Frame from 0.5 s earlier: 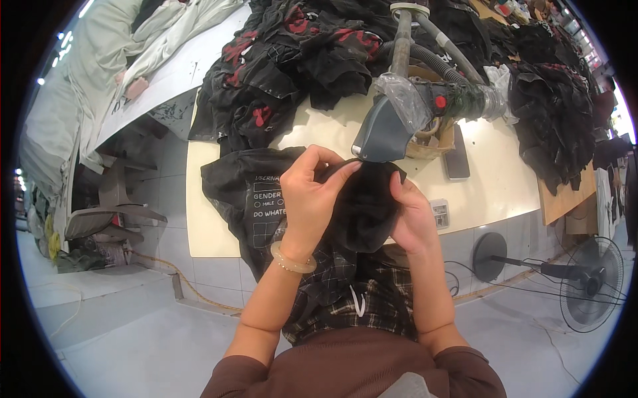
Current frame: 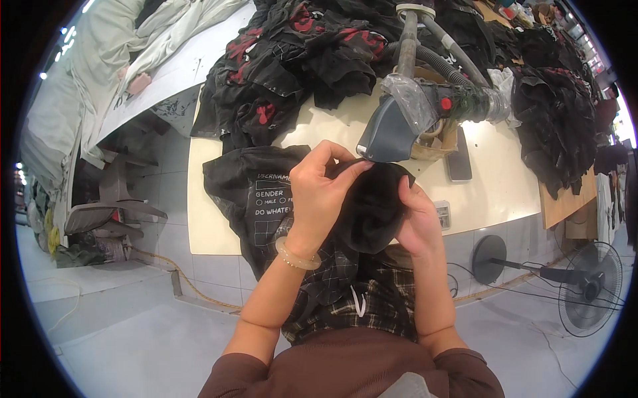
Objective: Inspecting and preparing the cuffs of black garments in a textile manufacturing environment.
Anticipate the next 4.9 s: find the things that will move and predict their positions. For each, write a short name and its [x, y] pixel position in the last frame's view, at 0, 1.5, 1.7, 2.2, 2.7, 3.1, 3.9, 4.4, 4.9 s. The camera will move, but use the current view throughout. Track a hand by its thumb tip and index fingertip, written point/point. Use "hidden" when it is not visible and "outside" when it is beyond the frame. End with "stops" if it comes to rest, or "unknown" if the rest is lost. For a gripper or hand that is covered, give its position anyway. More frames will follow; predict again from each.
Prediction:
left hand: [366, 164]/[350, 164] [358, 178]/[359, 175] [344, 163]/[361, 164] [352, 161]/[368, 162] [365, 169]/[363, 162] [361, 169]/[353, 169] [366, 206]/[358, 181] [349, 186]/[346, 181] [351, 175]/[338, 173]
right hand: [405, 175]/[380, 170] [374, 182]/[371, 179] [376, 175]/[369, 173] [384, 172]/[375, 169] [388, 176]/[380, 171] [386, 175]/[378, 169] [382, 194]/[384, 175] [393, 201]/[397, 197] [389, 187]/[402, 189]

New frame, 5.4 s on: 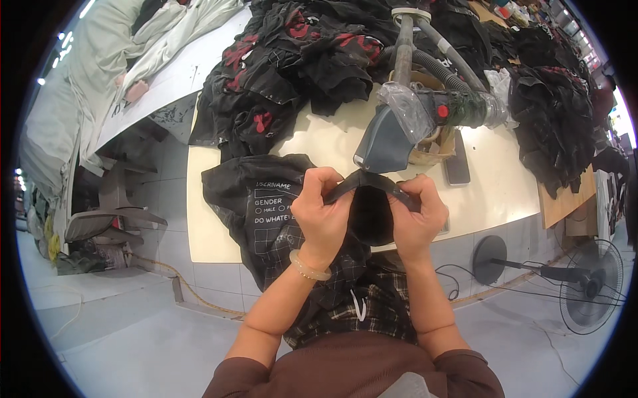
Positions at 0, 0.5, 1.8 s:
left hand: [351, 178]/[336, 179] [351, 175]/[336, 174] [373, 265]/[378, 265]
right hand: [386, 187]/[400, 191] [388, 195]/[402, 196] [376, 255]/[371, 240]

